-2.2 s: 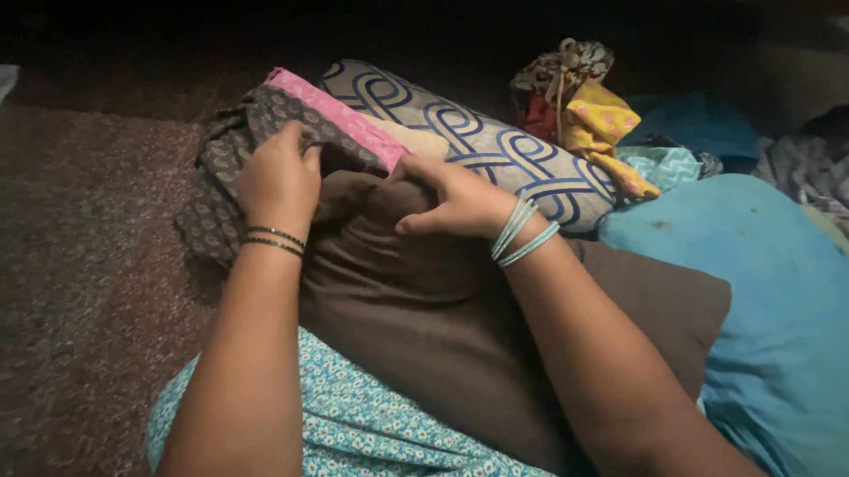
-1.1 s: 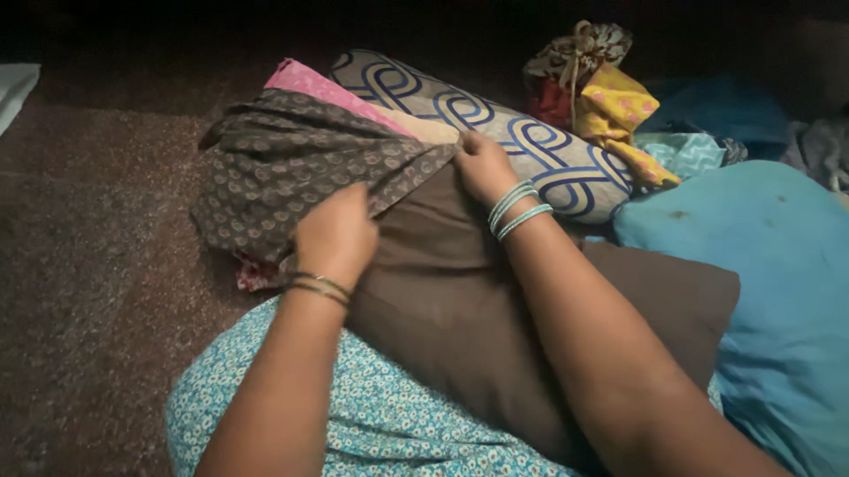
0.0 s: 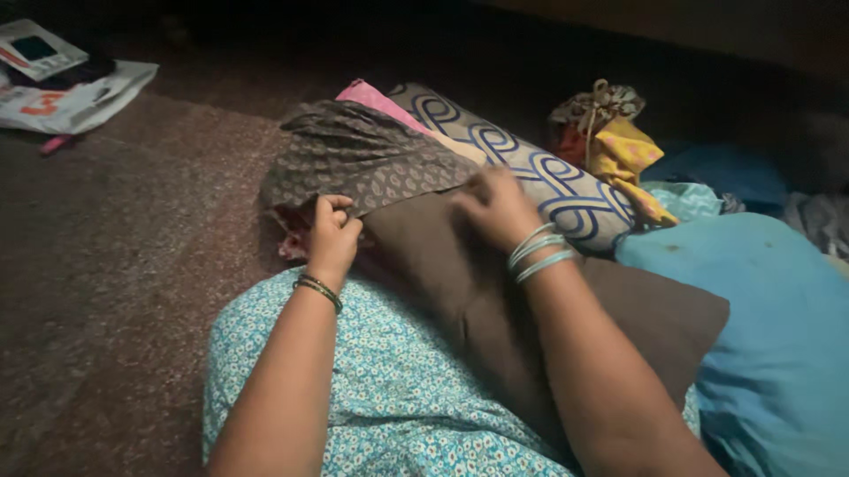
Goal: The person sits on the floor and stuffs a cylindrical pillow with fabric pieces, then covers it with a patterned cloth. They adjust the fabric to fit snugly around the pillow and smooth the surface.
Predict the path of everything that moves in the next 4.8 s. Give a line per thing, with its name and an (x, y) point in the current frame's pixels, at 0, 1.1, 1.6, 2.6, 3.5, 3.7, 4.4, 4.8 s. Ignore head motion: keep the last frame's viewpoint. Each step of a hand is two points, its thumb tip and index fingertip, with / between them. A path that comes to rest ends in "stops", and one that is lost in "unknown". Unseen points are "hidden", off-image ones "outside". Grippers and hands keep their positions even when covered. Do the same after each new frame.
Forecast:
plain brown pillow: (524, 298) (556, 285) (559, 282) (546, 297) (539, 305) (538, 307) stops
dark paisley-patterned pillowcase: (361, 162) (364, 166) (373, 159) (381, 188) (343, 178) (344, 174) (423, 210) (423, 204)
left hand: (357, 224)/(350, 207) (434, 255)/(424, 251) (397, 205)/(393, 214) (459, 246)/(440, 218) (463, 149)/(455, 151) (471, 147)/(464, 149) (601, 222)/(596, 219) (544, 253)/(540, 219)
right hand: (460, 207)/(473, 189) (451, 225)/(466, 187) (441, 238)/(450, 200) (516, 202)/(529, 227) (494, 215)/(505, 215) (492, 217)/(502, 216) (564, 231)/(564, 224) (554, 222)/(551, 214)

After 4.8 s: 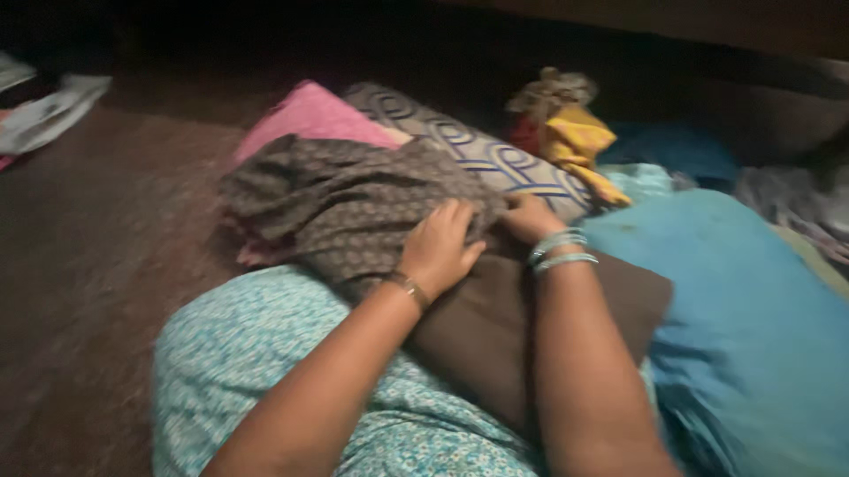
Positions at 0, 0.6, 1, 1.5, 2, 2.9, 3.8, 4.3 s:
plain brown pillow: (491, 305) (505, 293) (498, 286) (506, 286) (500, 266) (543, 285) (534, 287) (520, 276)
dark paisley-patterned pillowcase: (365, 209) (359, 210) (358, 204) (359, 201) (393, 170) (448, 172) (449, 194) (438, 197)
left hand: (480, 245)/(473, 213) (351, 279)/(334, 278) (355, 269)/(347, 268) (378, 269)/(344, 253) (397, 233)/(375, 197) (458, 217)/(448, 192) (471, 237)/(463, 218) (462, 244)/(460, 244)
right hand: (499, 216)/(497, 208) (377, 321)/(379, 274) (395, 277)/(407, 252) (411, 251)/(410, 237) (462, 205)/(453, 190) (485, 201)/(485, 201) (545, 219)/(554, 220) (537, 204)/(545, 210)

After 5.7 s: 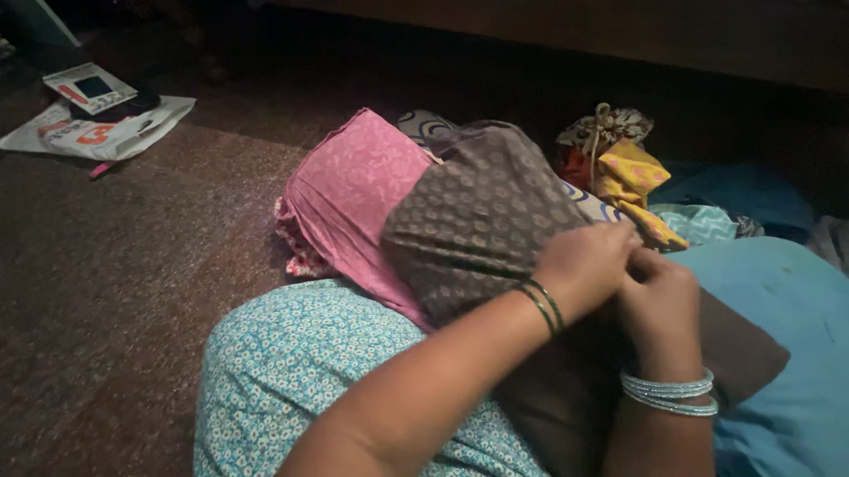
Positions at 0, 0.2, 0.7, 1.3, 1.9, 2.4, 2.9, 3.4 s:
plain brown pillow: (584, 325) (584, 326) (576, 306) (567, 307) (553, 254) (527, 299) (551, 346) (559, 335)
dark paisley-patterned pillowcase: (484, 219) (488, 221) (498, 227) (490, 234) (478, 135) (544, 209) (538, 227) (562, 231)
left hand: (637, 241)/(625, 242) (642, 259)/(640, 255) (487, 327)/(467, 289) (468, 323)/(468, 307) (493, 220)/(460, 187) (480, 222)/(482, 213) (575, 321)/(565, 313) (464, 281)/(469, 269)
right hand: (609, 257)/(619, 259) (619, 267)/(639, 261) (498, 336)/(515, 310) (489, 343)/(513, 319) (620, 190)/(609, 197) (638, 287)/(623, 281) (613, 324)/(625, 302) (449, 410)/(449, 355)

